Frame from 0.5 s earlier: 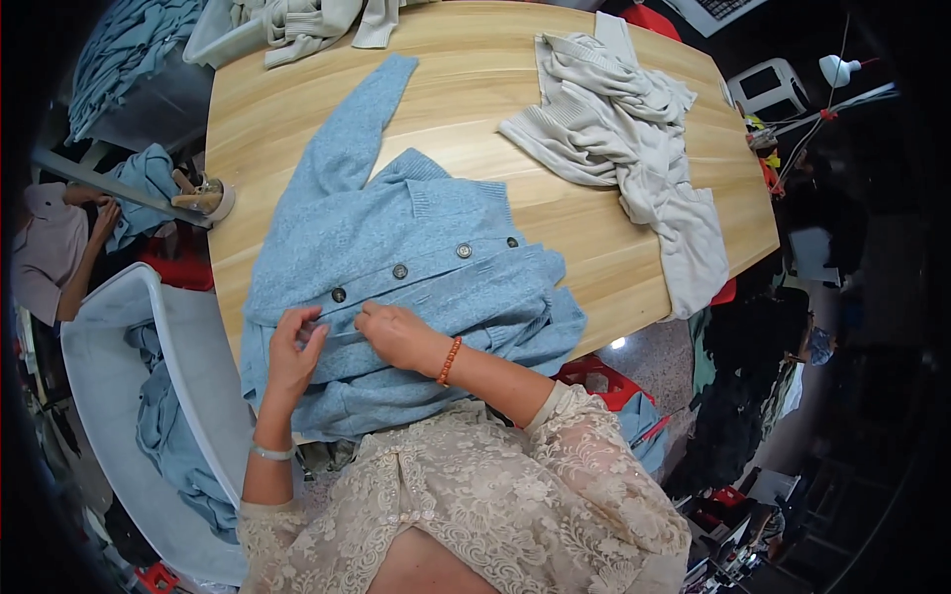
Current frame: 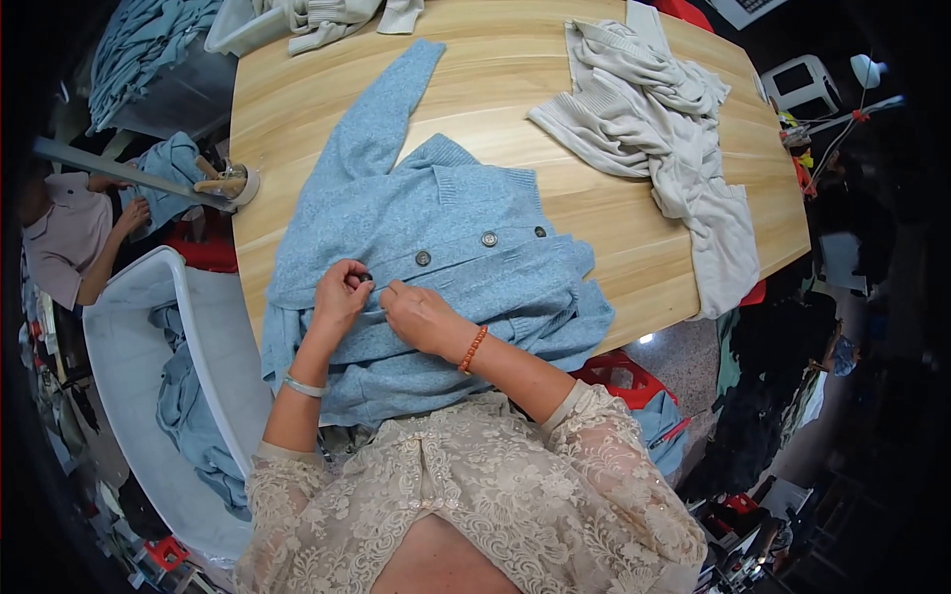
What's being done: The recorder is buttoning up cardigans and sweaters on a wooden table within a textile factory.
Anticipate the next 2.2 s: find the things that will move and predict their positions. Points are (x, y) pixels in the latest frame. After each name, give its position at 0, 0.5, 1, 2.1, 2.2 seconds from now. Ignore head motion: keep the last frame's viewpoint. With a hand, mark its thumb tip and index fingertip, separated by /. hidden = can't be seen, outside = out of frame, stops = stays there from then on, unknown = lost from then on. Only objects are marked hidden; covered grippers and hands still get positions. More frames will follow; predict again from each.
left hand: (369, 283)/(362, 275) (371, 296)/(372, 297) (368, 305)/(371, 298) (383, 337)/(381, 325) (381, 337)/(379, 325)
right hand: (396, 311)/(393, 305) (384, 316)/(383, 300) (402, 310)/(392, 301) (395, 330)/(394, 323) (395, 331)/(394, 324)

